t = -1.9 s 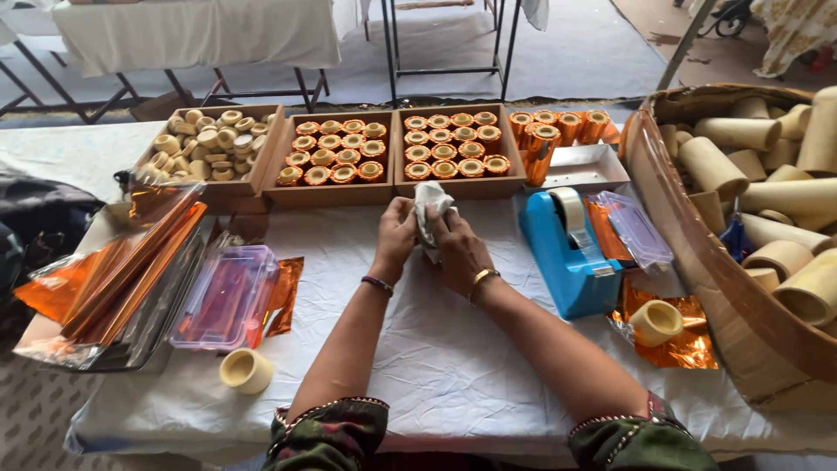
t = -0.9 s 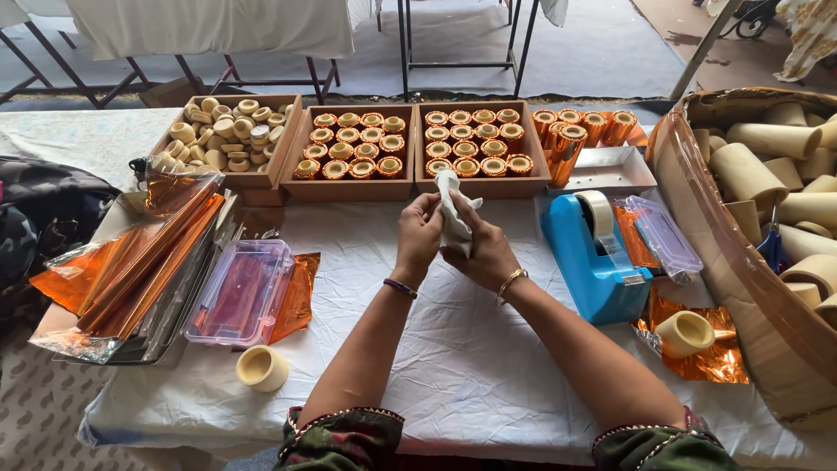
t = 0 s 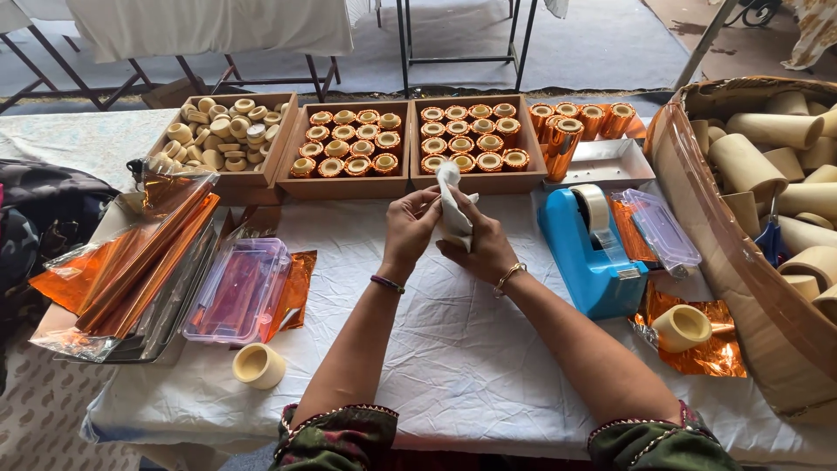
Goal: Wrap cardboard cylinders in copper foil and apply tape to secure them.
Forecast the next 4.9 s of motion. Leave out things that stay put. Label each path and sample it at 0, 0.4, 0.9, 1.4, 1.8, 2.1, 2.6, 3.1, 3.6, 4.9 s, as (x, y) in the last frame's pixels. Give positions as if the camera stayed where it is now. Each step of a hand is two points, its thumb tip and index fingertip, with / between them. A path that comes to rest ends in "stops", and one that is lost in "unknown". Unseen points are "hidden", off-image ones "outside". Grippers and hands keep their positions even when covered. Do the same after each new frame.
white cloth: (452, 203) (461, 205) (453, 211) (459, 212) (463, 210) (472, 210) (463, 212) (474, 207) (489, 213) (481, 205)
long beige cardboard cylinder: (443, 228) (449, 218) (445, 228) (447, 223) (449, 223) (450, 220) (448, 222) (451, 212) (457, 209) (443, 205)
left hand: (442, 199)/(448, 197) (442, 200)/(449, 194) (443, 201)/(446, 202) (444, 198)/(449, 201) (445, 194)/(452, 196) (440, 192)/(447, 194) (445, 198)/(450, 194) (445, 198)/(449, 188) (474, 208)/(436, 162) (417, 191)/(424, 192)
right hand: (438, 245)/(451, 190) (444, 235)/(449, 205) (432, 243)/(447, 196) (434, 240)/(452, 200) (438, 236)/(450, 199) (446, 233)/(447, 213) (440, 239)/(449, 208) (466, 206)/(447, 215) (483, 201)/(469, 218) (462, 205)/(470, 203)

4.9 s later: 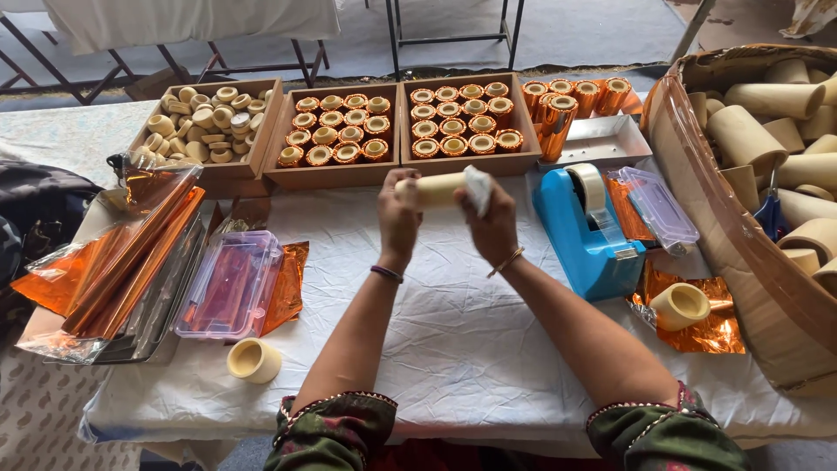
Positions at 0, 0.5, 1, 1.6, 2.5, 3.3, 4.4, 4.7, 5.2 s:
white cloth: (477, 190) (466, 196) (494, 184) (518, 176) (488, 181) (503, 176) (492, 184) stops
long beige cardboard cylinder: (438, 191) (428, 194) (459, 196) (478, 191) (446, 190) (463, 191) (474, 213) (469, 228) (474, 223)
left hand: (412, 178)/(419, 179) (408, 172)/(411, 176) (444, 180)/(437, 172) (480, 203)/(467, 169) (446, 181)/(433, 180) (472, 199)/(453, 174) (486, 215)/(473, 179) (474, 207)/(474, 183) (483, 239)/(467, 188)
right hand: (458, 190)/(466, 188) (450, 196)/(456, 200) (482, 178)/(480, 188) (504, 169)/(495, 176) (478, 178)/(472, 183) (486, 176)/(483, 178) (476, 184)/(476, 181) stops

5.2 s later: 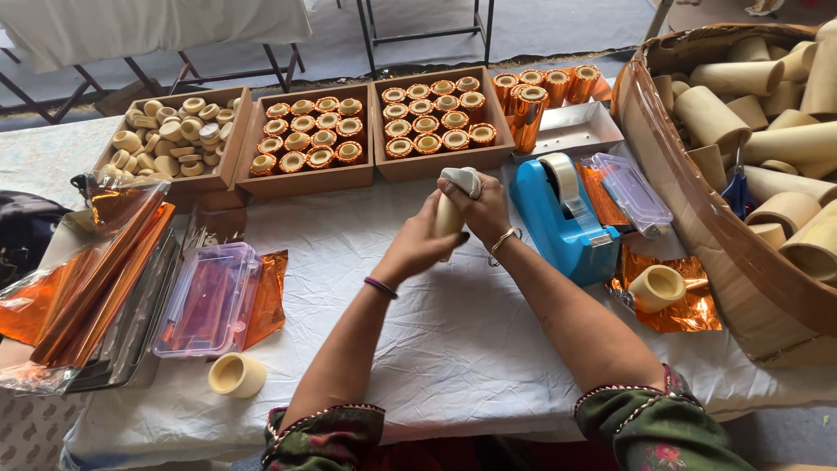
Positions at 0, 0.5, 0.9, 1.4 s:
white cloth: (462, 181) (454, 179) (434, 194) (406, 186)
long beige cardboard cylinder: (449, 221) (440, 225) (408, 205) (415, 225)
left hand: (459, 236)/(440, 186) (459, 226)/(442, 187) (389, 178)/(385, 170) (386, 187)/(397, 182)
right hand: (441, 181)/(445, 180) (440, 183)/(439, 183) (417, 202)/(421, 170) (412, 200)/(411, 165)

